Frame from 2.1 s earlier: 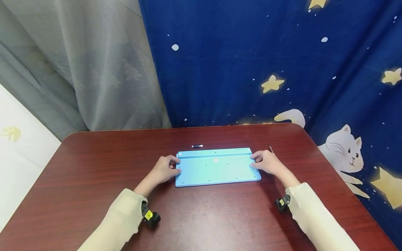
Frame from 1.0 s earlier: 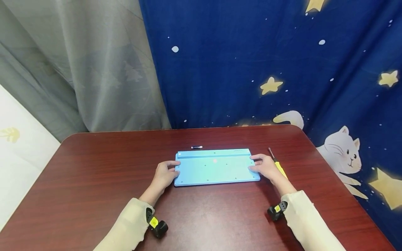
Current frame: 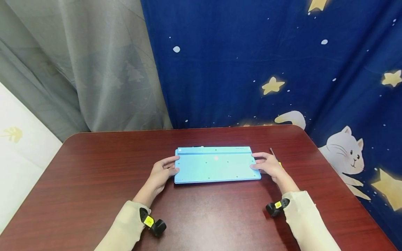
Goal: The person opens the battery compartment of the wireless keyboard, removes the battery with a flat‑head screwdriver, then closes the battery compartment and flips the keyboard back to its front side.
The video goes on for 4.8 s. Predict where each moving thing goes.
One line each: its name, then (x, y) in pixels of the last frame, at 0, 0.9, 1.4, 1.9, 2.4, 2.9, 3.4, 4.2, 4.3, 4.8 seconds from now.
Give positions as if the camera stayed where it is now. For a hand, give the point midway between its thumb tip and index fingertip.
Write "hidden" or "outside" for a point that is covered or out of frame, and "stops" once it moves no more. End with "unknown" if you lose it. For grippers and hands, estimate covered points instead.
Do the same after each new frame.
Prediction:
light blue wireless keyboard: (217, 165) (221, 162) (218, 161) (215, 158) (211, 156) (211, 155) (212, 154) (212, 146) (212, 145) (207, 140)
left hand: (175, 164) (179, 161) (177, 157) (173, 154) (168, 152) (168, 152) (170, 151) (176, 138) (178, 135) (183, 126)
right hand: (249, 161) (253, 159) (249, 157) (247, 156) (243, 156) (232, 160) (215, 170) (217, 158) (218, 157) (218, 154)

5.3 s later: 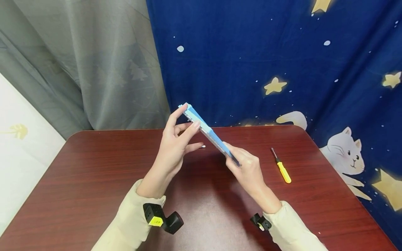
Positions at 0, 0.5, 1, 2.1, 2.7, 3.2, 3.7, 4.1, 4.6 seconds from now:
light blue wireless keyboard: (211, 135) (216, 130) (220, 129) (231, 124) (238, 123) (238, 126) (234, 130) (227, 135) (220, 142)
left hand: (189, 114) (198, 117) (203, 135) (212, 161) (200, 154) (195, 155) (186, 154) (177, 154) (170, 154)
right hand: (222, 150) (225, 145) (227, 141) (234, 133) (241, 130) (242, 131) (241, 135) (244, 137) (254, 136)

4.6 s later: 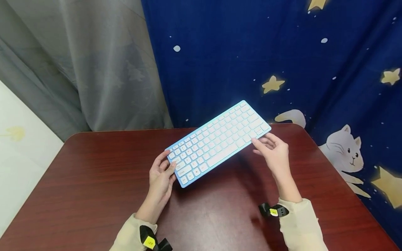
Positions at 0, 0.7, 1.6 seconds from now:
light blue wireless keyboard: (218, 143) (214, 154) (223, 166)
left hand: (168, 156) (167, 156) (180, 162)
right hand: (253, 137) (254, 142) (255, 158)

